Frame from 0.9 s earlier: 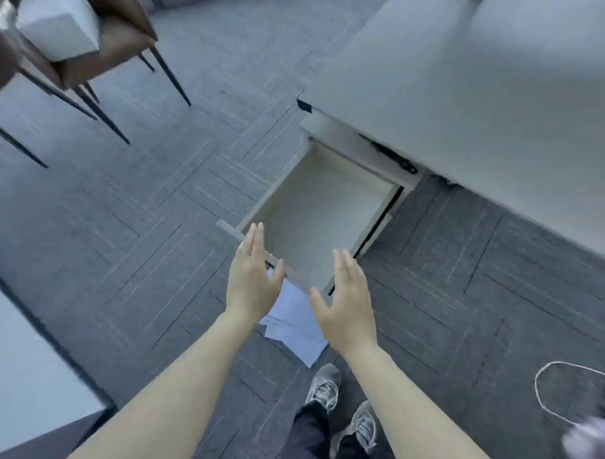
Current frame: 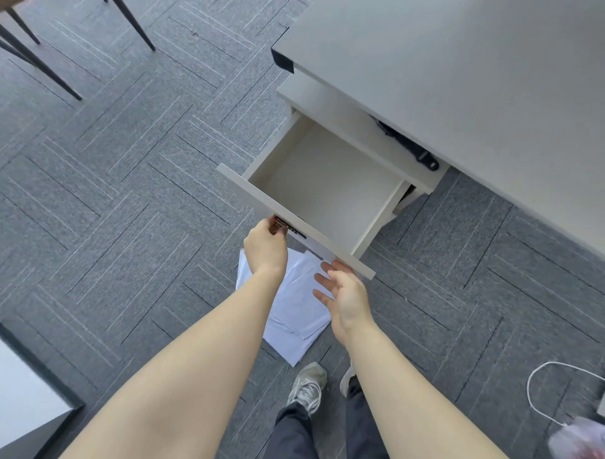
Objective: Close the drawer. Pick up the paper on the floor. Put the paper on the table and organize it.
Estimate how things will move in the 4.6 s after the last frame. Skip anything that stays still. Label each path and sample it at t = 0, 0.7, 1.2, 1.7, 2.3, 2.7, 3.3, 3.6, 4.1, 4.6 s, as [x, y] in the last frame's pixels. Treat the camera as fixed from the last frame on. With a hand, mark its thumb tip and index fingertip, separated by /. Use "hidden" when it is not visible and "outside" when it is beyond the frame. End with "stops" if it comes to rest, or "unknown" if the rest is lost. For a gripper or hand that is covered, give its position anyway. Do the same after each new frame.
light gray drawer: [297, 230] [366, 145] [370, 138] [348, 140] stops
stack of white paper sheets: [291, 303] [291, 303] [291, 303] [291, 303] [291, 303] [289, 290] [283, 285] [278, 280] [263, 180] outside
left hand: [283, 226]/[282, 219] [340, 152]/[335, 154] [334, 152]/[330, 165] [290, 227]/[282, 224] [233, 288]/[230, 291] [257, 281]/[250, 286] [263, 288]/[257, 285] [253, 292]/[256, 286] [195, 232]/[189, 224] outside
right hand: [331, 274]/[327, 262] [388, 196]/[386, 183] [387, 201]/[383, 186] [370, 233]/[370, 226] [309, 319]/[312, 329] [301, 311]/[312, 314] [291, 301]/[297, 303] [286, 303]/[286, 299] [259, 244]/[263, 242] unknown

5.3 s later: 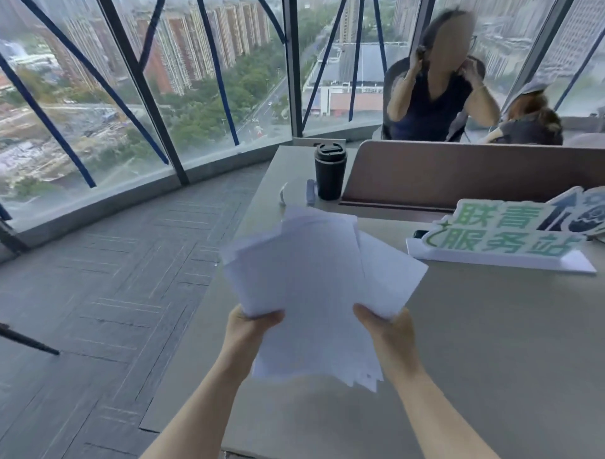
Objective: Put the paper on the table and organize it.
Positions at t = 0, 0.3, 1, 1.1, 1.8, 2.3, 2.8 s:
stack of white paper sheets: [317, 295] [304, 289] [319, 278] [324, 277] [321, 301] [269, 279] [268, 284]
left hand: [284, 321]/[280, 309] [285, 305]/[285, 287] [247, 246]/[224, 203] [247, 265]/[232, 231] [271, 309]/[271, 308] [227, 284]/[221, 282] [225, 288]/[208, 280]
right hand: [355, 311]/[352, 305] [340, 293]/[341, 270] [361, 268]/[379, 287] [363, 270]/[385, 287] [354, 327]/[352, 325] [298, 287]/[298, 282] [302, 289]/[320, 294]

